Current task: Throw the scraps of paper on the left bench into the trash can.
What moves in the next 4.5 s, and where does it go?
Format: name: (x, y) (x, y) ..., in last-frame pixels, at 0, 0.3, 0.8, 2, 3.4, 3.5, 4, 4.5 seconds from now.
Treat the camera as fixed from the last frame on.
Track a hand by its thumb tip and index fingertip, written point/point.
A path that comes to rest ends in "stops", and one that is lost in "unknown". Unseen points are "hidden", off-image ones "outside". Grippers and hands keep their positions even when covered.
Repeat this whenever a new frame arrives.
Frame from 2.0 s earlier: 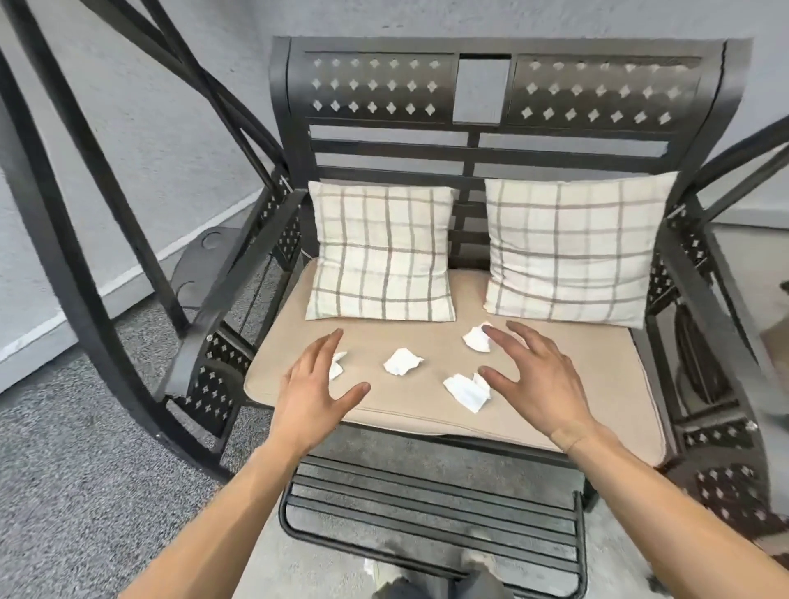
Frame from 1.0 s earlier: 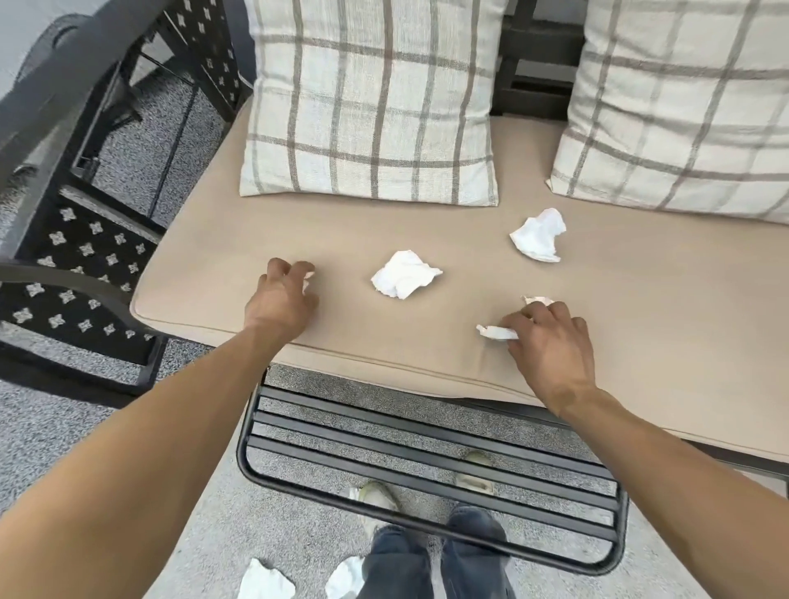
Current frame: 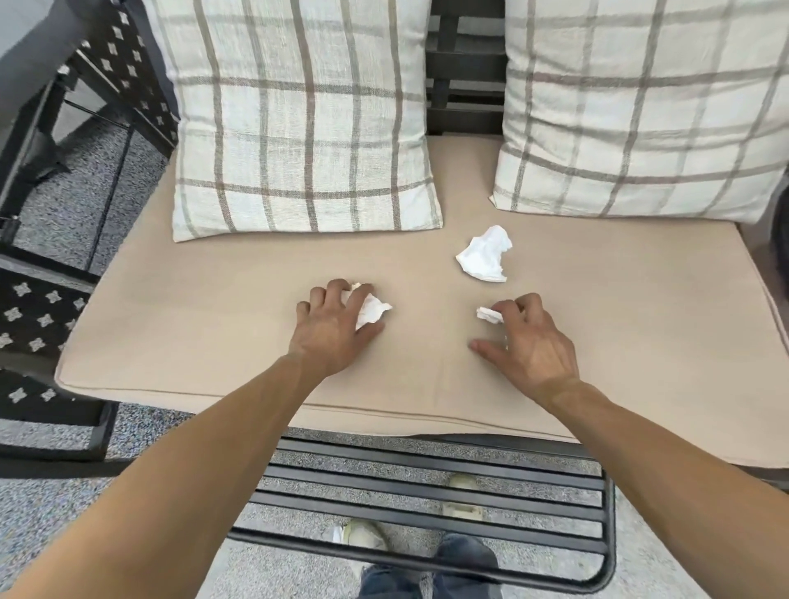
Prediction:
crumpled white paper scrap: (491, 315) (501, 299) hidden hidden hidden hidden hidden hidden
left hand: (377, 323)/(367, 292) (351, 306)/(365, 283) (360, 305)/(364, 289) unknown
right hand: (477, 340)/(496, 314) (474, 294)/(495, 259) (478, 264)/(484, 263) unknown

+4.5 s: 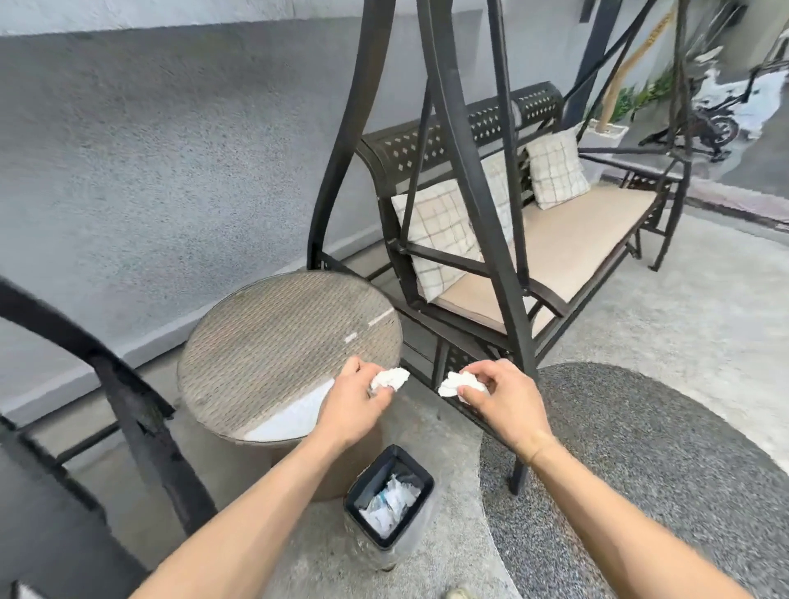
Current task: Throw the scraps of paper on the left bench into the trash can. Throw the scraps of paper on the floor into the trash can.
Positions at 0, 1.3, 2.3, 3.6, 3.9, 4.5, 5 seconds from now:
crumpled white paper scrap: (390, 379) (372, 498) hidden hidden hidden hidden hidden
crumpled white paper scrap: (460, 384) (393, 482) hidden hidden hidden hidden hidden
left hand: (390, 383)/(386, 373) (374, 500)/(362, 495) (344, 408)/(293, 363) unknown
right hand: (459, 387)/(459, 374) (399, 486)/(395, 470) (401, 347)/(388, 303) unknown

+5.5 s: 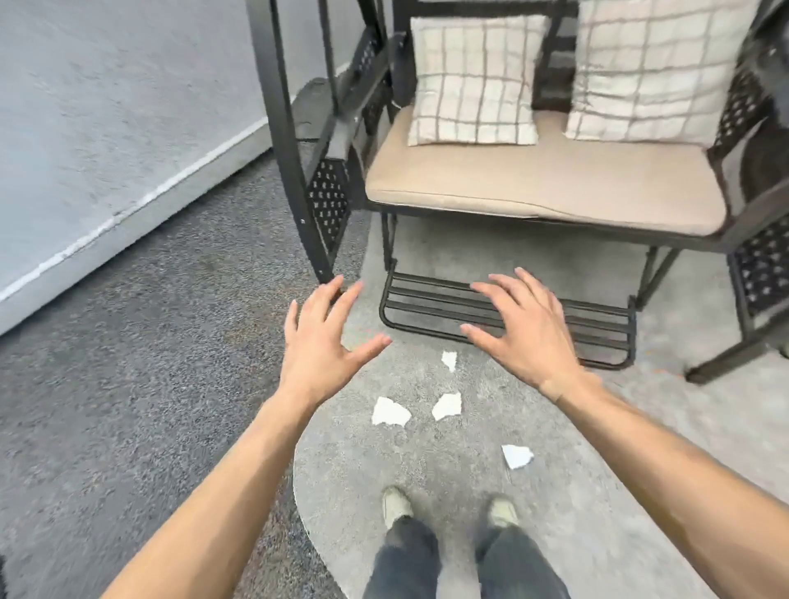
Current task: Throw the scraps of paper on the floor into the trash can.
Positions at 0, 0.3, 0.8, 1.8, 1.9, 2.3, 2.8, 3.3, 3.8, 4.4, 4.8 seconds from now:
torn white paper scrap: (391, 413) (391, 413) (391, 413) (403, 418) (404, 420) (403, 409) (440, 372) (449, 377) (441, 388) (495, 321) (580, 246)
torn white paper scrap: (517, 456) (517, 456) (517, 456) (504, 457) (504, 461) (497, 436) (453, 414) (462, 413) (472, 411) (582, 366) (747, 334)
torn white paper scrap: (446, 405) (446, 405) (446, 405) (446, 405) (446, 405) (446, 405) (446, 405) (443, 415) (461, 396) (573, 330) (769, 272)
small torn white paper scrap: (449, 361) (449, 361) (449, 361) (449, 361) (449, 361) (449, 361) (449, 361) (451, 370) (453, 379) hidden hidden
left hand: (387, 336)/(360, 282) (421, 347)/(400, 300) (431, 393)/(423, 360) (396, 425)/(397, 409) (394, 425)/(396, 413) (398, 399)/(400, 396) (423, 365)/(448, 355) (435, 368)/(448, 363) (444, 380)/(442, 375) (479, 313)/(487, 306) (543, 235)/(566, 216)
right hand: (464, 326)/(475, 285) (505, 343)/(518, 312) (487, 393)/(497, 373) (499, 463)/(501, 447) (504, 465)/(503, 450) (498, 434)/(488, 421) (463, 416)/(439, 397) (454, 410)/(450, 409) (476, 404)/(470, 398) (595, 355)/(594, 344) (788, 320)/outside

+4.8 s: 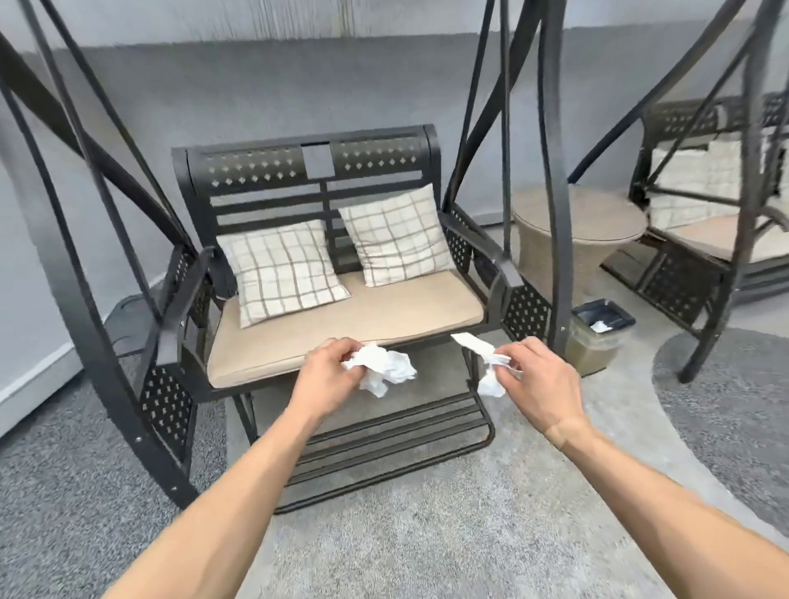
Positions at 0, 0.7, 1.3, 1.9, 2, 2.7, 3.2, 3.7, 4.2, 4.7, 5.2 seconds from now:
torn white paper scrap: (382, 368) (541, 331) (729, 256) (711, 206) (710, 199) (721, 180) (696, 177) (650, 198) (630, 258) (597, 316) (595, 320)
torn white paper scrap: (491, 383) (672, 385) outside outside outside (774, 200) (740, 184) (678, 200) (645, 258) (617, 313) (609, 325)
torn white paper scrap: (476, 346) (672, 345) outside outside outside (774, 181) (736, 172) (670, 191) (637, 248) (611, 303) (603, 313)
left hand: (357, 370)/(365, 353) (520, 321)/(531, 309) (693, 251)/(697, 246) (688, 206)/(689, 203) (688, 201)/(688, 199) (702, 181)/(701, 180) (680, 181)/(674, 180) (640, 200)/(632, 201) (625, 257)/(623, 257) (594, 313)/(593, 315) (593, 315)/(587, 322)
right hand: (496, 368)/(496, 360) (700, 374)/(701, 364) outside outside outside (783, 187)/(782, 186) (743, 178)/(740, 177) (678, 195)/(674, 195) (644, 249)/(641, 250) (619, 302)/(615, 301) (609, 313)/(610, 314)

